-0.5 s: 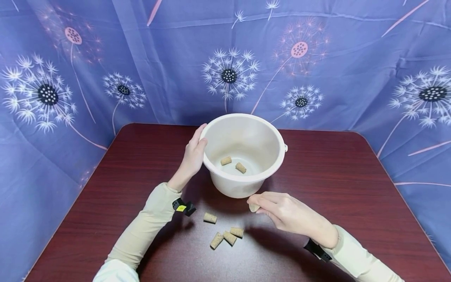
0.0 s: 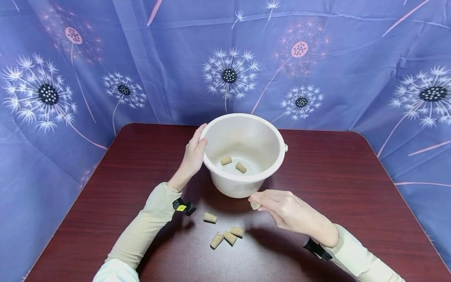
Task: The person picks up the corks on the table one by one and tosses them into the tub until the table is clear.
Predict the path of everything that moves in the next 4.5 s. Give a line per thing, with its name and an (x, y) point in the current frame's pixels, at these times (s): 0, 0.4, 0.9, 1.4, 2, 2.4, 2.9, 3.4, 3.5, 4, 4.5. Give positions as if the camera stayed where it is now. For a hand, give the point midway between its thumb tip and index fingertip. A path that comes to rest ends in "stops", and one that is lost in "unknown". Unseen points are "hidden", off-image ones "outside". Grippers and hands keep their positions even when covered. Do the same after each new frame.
tan cork: (255, 204) (256, 204) (256, 203) (258, 200) (259, 196) (260, 192) (261, 188) (262, 183) (262, 182) (263, 182) (263, 178)
right hand: (255, 205) (256, 206) (257, 206) (258, 203) (260, 200) (261, 195) (262, 190) (262, 184) (262, 182) (262, 183) (263, 179)

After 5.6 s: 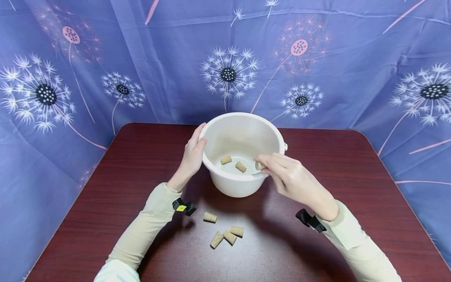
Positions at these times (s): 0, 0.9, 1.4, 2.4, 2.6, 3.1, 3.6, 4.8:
tan cork: (260, 165) (257, 156) (255, 154) hidden hidden hidden hidden hidden
right hand: (261, 166) (256, 155) (255, 155) (255, 153) (256, 153) (259, 155) (261, 158) (260, 173)

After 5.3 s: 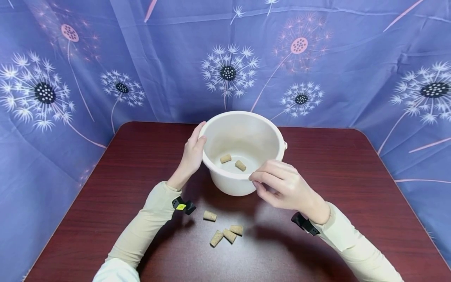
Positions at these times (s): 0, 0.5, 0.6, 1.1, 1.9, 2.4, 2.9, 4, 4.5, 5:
right hand: (256, 181) (247, 193) (246, 194) (245, 200) (238, 208) (236, 214) (232, 222) (232, 231) stops

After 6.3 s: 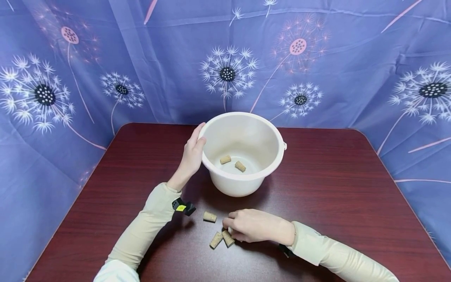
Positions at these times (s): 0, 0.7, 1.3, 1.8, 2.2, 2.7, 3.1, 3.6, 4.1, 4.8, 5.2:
tan cork: hidden hidden (232, 233) (232, 230) (231, 228) (230, 225) stops
right hand: (234, 233) (239, 236) (240, 235) (237, 231) (236, 232) (234, 228) (234, 227) stops

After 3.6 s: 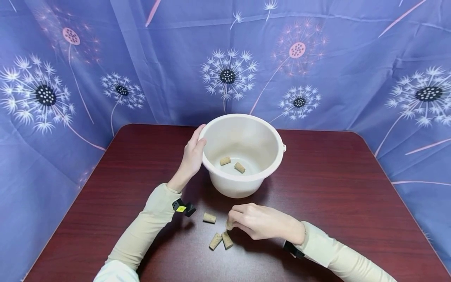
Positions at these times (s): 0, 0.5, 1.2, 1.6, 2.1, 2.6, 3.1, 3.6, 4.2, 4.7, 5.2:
tan cork: (230, 224) (230, 224) (230, 223) (230, 222) (230, 222) (229, 221) (230, 220) (231, 219) (232, 218) (233, 214) (234, 207)
right hand: (235, 226) (235, 226) (235, 226) (235, 225) (234, 225) (234, 224) (234, 224) (236, 223) (237, 221) (238, 216) (239, 211)

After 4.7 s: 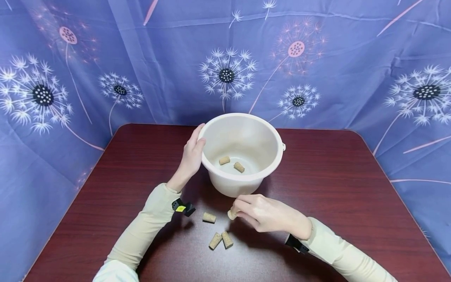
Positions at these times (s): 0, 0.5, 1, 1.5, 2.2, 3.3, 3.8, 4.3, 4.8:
tan cork: (233, 214) (234, 207) (235, 205) (237, 200) (239, 198) (242, 195) (245, 188) (248, 179) (254, 163)
right hand: (238, 216) (239, 211) (240, 208) (243, 202) (245, 200) (248, 198) (253, 192) (256, 182) (261, 165)

